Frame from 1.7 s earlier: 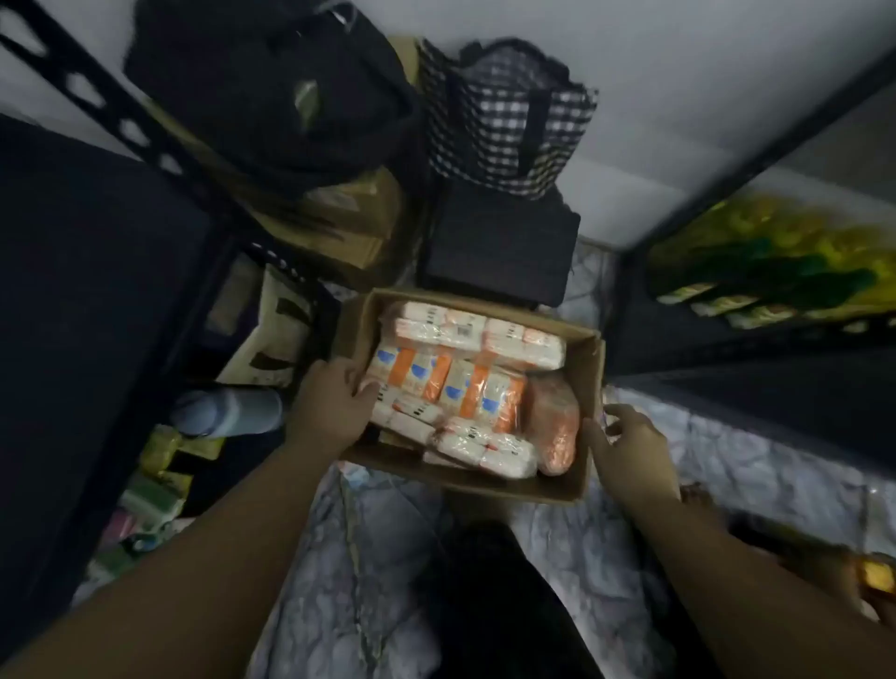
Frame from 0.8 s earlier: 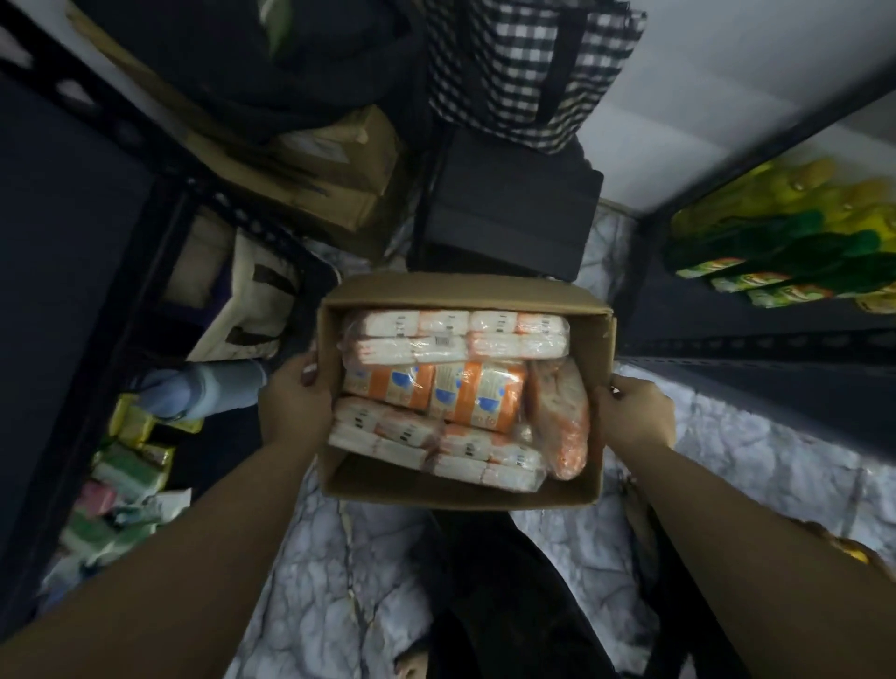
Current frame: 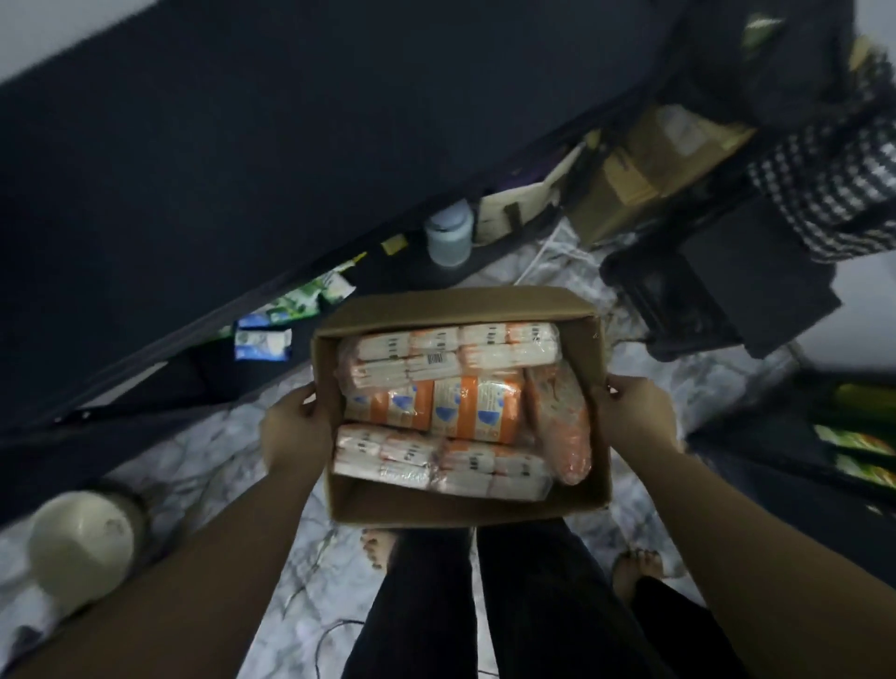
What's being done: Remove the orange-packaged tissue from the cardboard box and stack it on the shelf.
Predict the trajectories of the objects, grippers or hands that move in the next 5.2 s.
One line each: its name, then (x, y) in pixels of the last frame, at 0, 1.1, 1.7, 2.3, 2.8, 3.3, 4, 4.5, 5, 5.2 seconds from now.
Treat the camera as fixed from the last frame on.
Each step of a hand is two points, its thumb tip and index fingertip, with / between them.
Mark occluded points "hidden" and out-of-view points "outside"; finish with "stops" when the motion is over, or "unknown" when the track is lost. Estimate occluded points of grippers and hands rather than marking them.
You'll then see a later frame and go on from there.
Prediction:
open cardboard box: (463, 409) (266, 497) (225, 526) (225, 526) (225, 526) (225, 526) (225, 526) hidden hidden hidden
orange and white tissue pack: (451, 354) (294, 426) (276, 432) (269, 430) (257, 431) (181, 441) hidden hidden hidden hidden
orange and white tissue pack: (441, 465) (314, 516) (306, 524) (306, 524) (337, 514) (224, 551) hidden hidden hidden hidden
orange and white tissue pack: (434, 406) (271, 487) (223, 511) (223, 511) (223, 511) (223, 511) hidden hidden hidden hidden
orange and white tissue pack: (560, 423) (399, 442) (406, 460) (406, 460) (406, 460) (406, 460) hidden hidden hidden hidden
left hand: (327, 381)/(330, 395) (215, 485)/(226, 503) (258, 467)/(226, 436) (261, 495)/(226, 481) (296, 537)/(289, 498) (180, 626)/(173, 577) unknown
right hand: (602, 387)/(591, 405) (407, 404)/(420, 397) (298, 439)/(310, 383) (273, 453)/(273, 396) (249, 461)/(271, 389) (183, 470)/(192, 412) unknown

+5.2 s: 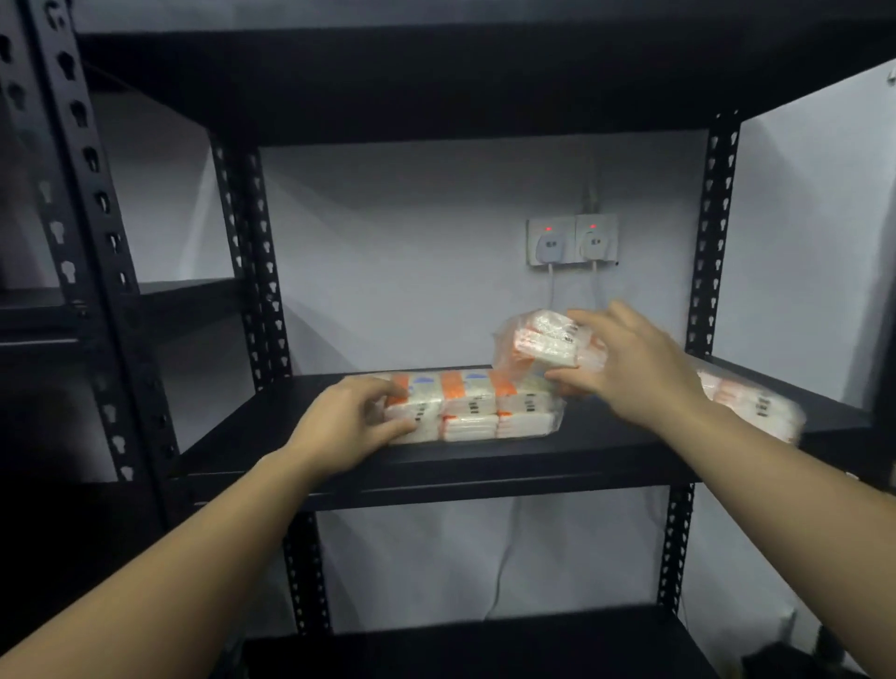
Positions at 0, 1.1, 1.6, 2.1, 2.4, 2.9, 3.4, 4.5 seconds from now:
orange and white tissue pack: (637, 375) (630, 387) (706, 400) (730, 403) (702, 400) (698, 402) (702, 404) (718, 405)
orange and white tissue pack: (462, 405) (425, 412) stops
left hand: (417, 429)/(404, 399) (531, 374)/(521, 341) (625, 394)/(611, 364) (671, 399)/(642, 394) (722, 454)/(713, 443) (697, 442)/(694, 416) (647, 408)/(630, 405) (635, 389)/(621, 384)
right hand: (550, 375)/(569, 314) (637, 409)/(638, 364) (746, 413)/(745, 368) (763, 396)/(769, 375) (752, 391)/(755, 377) (741, 382)/(751, 375) (664, 366)/(682, 380) (711, 379)/(720, 356)

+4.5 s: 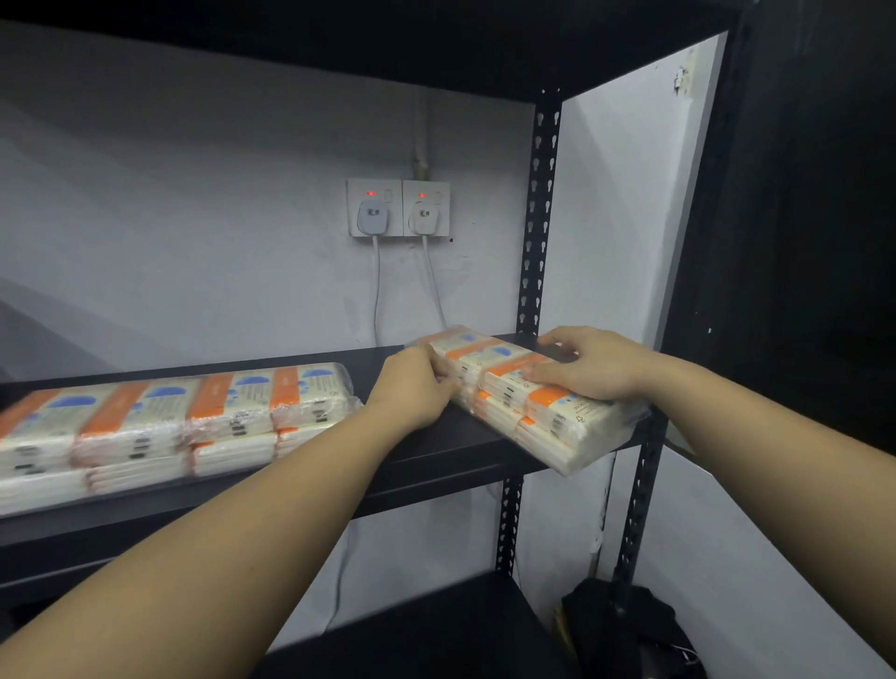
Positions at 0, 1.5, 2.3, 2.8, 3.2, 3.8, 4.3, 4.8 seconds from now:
orange and white tissue pack: (528, 396) (549, 366) (547, 359) (536, 354) (557, 363) stops
orange and white tissue pack: (175, 435) (175, 435) (175, 435) (175, 435) (195, 426) (186, 424) (267, 385) (494, 290)
left hand: (454, 380)/(441, 374) (502, 385)/(482, 365) (502, 400)/(477, 391) (482, 399)/(461, 365) (310, 391)/(297, 364) (43, 489)/(47, 390) (157, 405)/(147, 370) (412, 299)/(396, 283)
right hand: (522, 368)/(534, 342) (524, 372)/(529, 330) (520, 359)/(527, 324) (496, 344)/(512, 305) (361, 362)/(374, 330) (279, 448)/(290, 374) (363, 412)/(372, 360) (554, 302)/(577, 263)

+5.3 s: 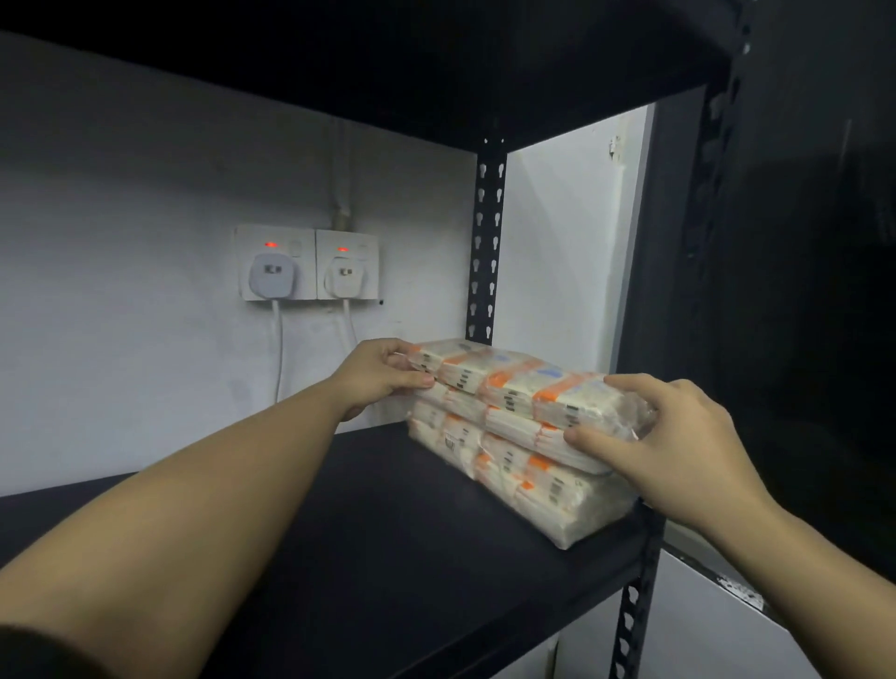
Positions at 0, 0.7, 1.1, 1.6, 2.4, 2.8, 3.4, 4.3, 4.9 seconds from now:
orange and white tissue pack: (518, 402) (518, 406) (520, 410) (521, 412) (533, 418) stops
left hand: (428, 388)/(423, 367) (443, 388)/(430, 364) (440, 387)/(427, 372) (431, 401)/(400, 380) outside outside unknown
right hand: (566, 434)/(600, 374) (560, 436)/(601, 390) (561, 454)/(605, 396) (569, 465)/(618, 400) outside outside outside outside outside

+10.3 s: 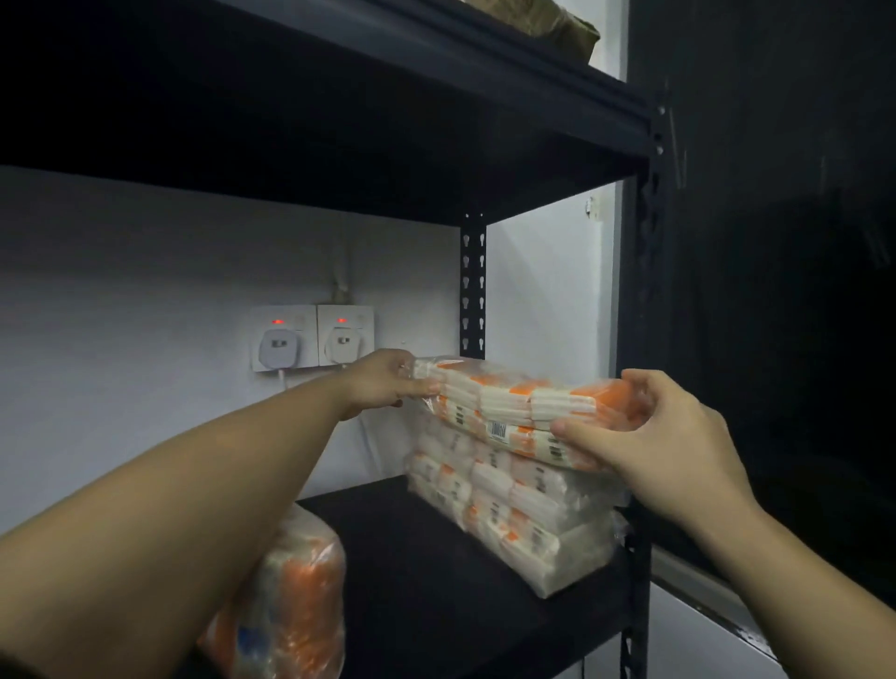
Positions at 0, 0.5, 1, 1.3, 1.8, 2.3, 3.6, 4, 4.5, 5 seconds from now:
orange and white tissue pack: (277, 602) (277, 602) (277, 602) (277, 602) (277, 602) (270, 577) (466, 328) (504, 334) (512, 359) (512, 361)
left hand: (441, 389)/(430, 382) (443, 387)/(434, 379) (448, 393)/(435, 382) (430, 391)/(414, 374) (328, 446)/(327, 434) (203, 538)/(216, 475) (404, 320)/(376, 303) (449, 331)/(429, 313) (455, 354)/(433, 337) (452, 337)/(439, 334)
right hand: (554, 427)/(619, 366) (528, 414)/(591, 383) (527, 422)/(595, 392) (528, 429)/(575, 373) (367, 525)/(392, 489) (305, 577)/(343, 520) (509, 329)/(534, 304) (531, 332)/(557, 315) (525, 356)/(555, 336) (529, 364)/(555, 333)

